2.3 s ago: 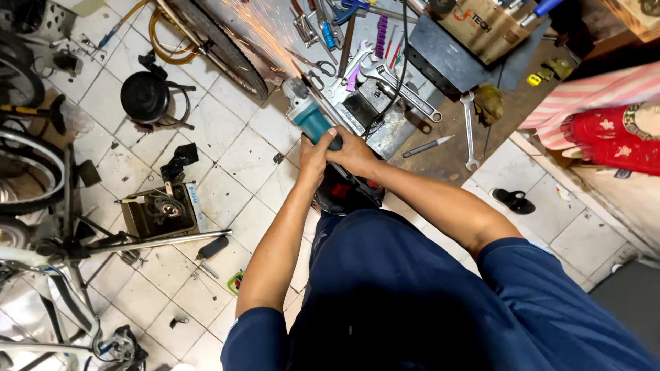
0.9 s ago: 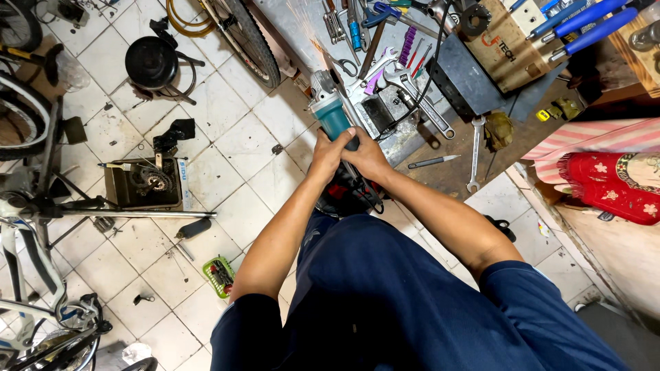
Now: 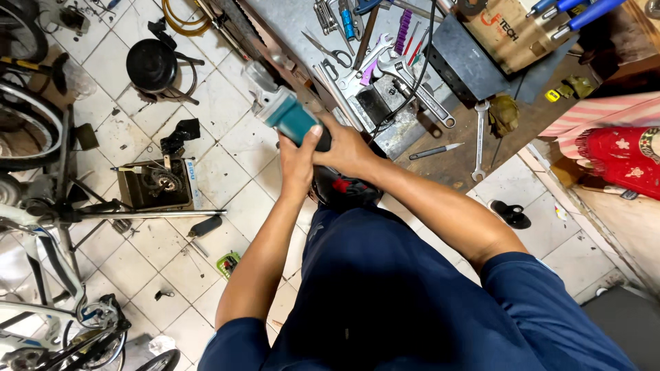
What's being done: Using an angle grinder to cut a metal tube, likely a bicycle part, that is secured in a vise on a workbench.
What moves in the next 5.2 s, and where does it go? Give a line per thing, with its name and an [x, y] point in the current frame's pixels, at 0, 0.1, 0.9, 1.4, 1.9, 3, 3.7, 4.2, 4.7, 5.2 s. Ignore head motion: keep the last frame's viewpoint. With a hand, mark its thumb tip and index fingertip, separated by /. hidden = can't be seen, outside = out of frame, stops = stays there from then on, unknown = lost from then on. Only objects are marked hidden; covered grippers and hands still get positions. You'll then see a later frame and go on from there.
teal angle grinder: [290, 115] [286, 123] [292, 94] [259, 108] [323, 166] [473, 171] [471, 167] [468, 165] [465, 165] [462, 166]
left hand: [319, 127]/[292, 116] [310, 134]/[283, 122] [325, 178]/[298, 144] [284, 189]/[256, 160] [280, 206]/[277, 181] [316, 208]/[311, 198] [311, 204]/[306, 195] [312, 205]/[307, 196] [316, 202]/[311, 193] [335, 176]/[333, 173]
right hand: [302, 153]/[309, 117] [302, 164]/[307, 125] [288, 129]/[295, 120] [245, 145]/[259, 139] [309, 204]/[338, 167] [452, 187]/[482, 187] [448, 182]/[480, 182] [446, 182]/[481, 178] [443, 181]/[479, 175] [441, 197]/[474, 187]

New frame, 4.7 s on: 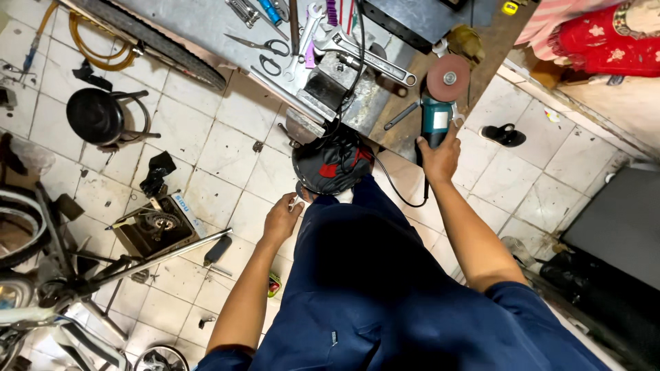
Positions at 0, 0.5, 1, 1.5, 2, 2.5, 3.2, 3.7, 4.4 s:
metal vise handle: hidden [285, 135] [285, 135] [285, 135] [296, 135] [297, 143] [306, 158] [278, 144] hidden
left hand: [302, 204]/[295, 195] [310, 174]/[308, 170] [289, 173]/[291, 169] [275, 155]/[275, 151] [292, 135]/[292, 128] [287, 135]/[292, 126] [305, 117]/[305, 113] [301, 114]/[301, 113] [297, 114]/[296, 119]
right hand: [420, 139]/[454, 120] [422, 157]/[452, 135] [428, 163]/[458, 153] [341, 187]/[343, 179] [301, 144]/[307, 148] [304, 153]/[310, 163] [311, 155]/[304, 162] [277, 142]/[276, 154] [260, 150]/[270, 147]

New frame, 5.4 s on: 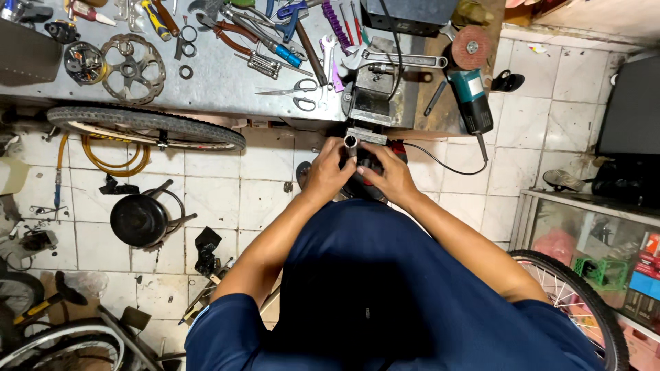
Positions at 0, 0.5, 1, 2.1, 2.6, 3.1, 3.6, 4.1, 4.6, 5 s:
short metal tube: [351, 146] [353, 129] [348, 123] [346, 125] [345, 126] [342, 127] [344, 121] stops
left hand: [354, 156]/[352, 145] [357, 136]/[355, 136] [348, 127]/[344, 129] [346, 129]/[340, 131] [342, 129]/[337, 132] [343, 131]/[338, 131] [353, 124]/[347, 127] [351, 125]/[347, 123] [356, 128]/[348, 129] [331, 161]/[326, 149]
right hand: [359, 168]/[362, 144] [372, 152]/[374, 142] [380, 134]/[381, 125] [330, 164]/[334, 162] [332, 153]/[326, 156] [330, 154]/[323, 157] [326, 152]/[321, 158] [326, 153]/[321, 159] [330, 151]/[327, 160] [332, 148]/[329, 158]

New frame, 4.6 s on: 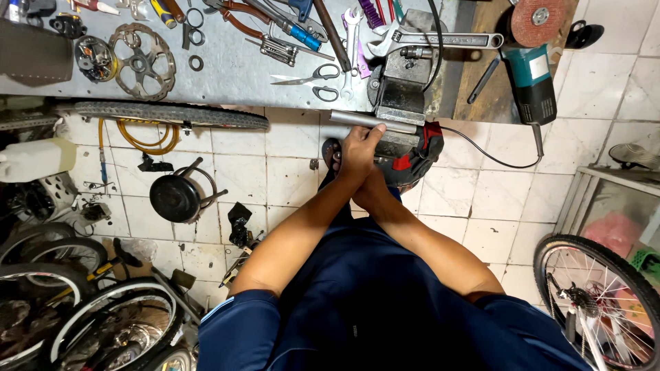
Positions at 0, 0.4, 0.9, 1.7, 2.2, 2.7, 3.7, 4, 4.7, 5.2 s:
teal angle grinder: [529, 69] [529, 69] [529, 69] [529, 69] [529, 69] [529, 69] [526, 63] [527, 54] [485, 153] [413, 170]
metal vise handle: hidden [352, 157] [355, 161] [386, 171] [397, 171] hidden hidden hidden hidden hidden
left hand: [384, 126]/[375, 124] [353, 168]/[349, 155] [358, 164]/[352, 161] [391, 179]/[388, 168] [403, 179]/[397, 169] [364, 172]/[359, 166] [424, 198]/[421, 198] [455, 204]/[450, 199] [539, 246]/[483, 207] [488, 239]/[438, 209]
right hand: [354, 150]/[350, 160] [356, 148]/[353, 160] [362, 154]/[362, 166] [385, 161]/[387, 171] [395, 163]/[397, 171] [441, 179]/[449, 185] [509, 95]/[544, 60] [523, 89]/[548, 58] [502, 219]/[477, 184] [445, 230]/[426, 203]

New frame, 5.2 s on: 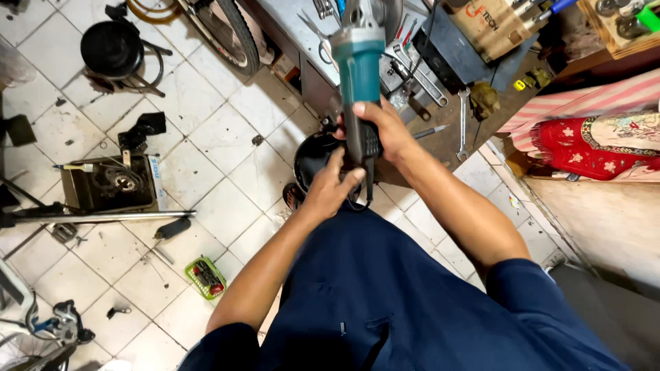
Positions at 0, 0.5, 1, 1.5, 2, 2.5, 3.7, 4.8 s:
teal angle grinder: [360, 74] [360, 48] [337, 74] [323, 88] [328, 78] [327, 72] [320, 71] [321, 71]
left hand: [367, 170]/[347, 146] [369, 137]/[354, 109] [357, 156]/[336, 128] [347, 99]/[334, 99] [352, 82]/[336, 87] [349, 77]/[334, 83] stops
right hand: [354, 106]/[351, 100] [362, 76]/[352, 80] [332, 112]/[337, 103] [334, 123]/[339, 108] [341, 123]/[346, 86] [340, 116]/[346, 84] [332, 112]/[340, 88] [333, 111]/[339, 91]

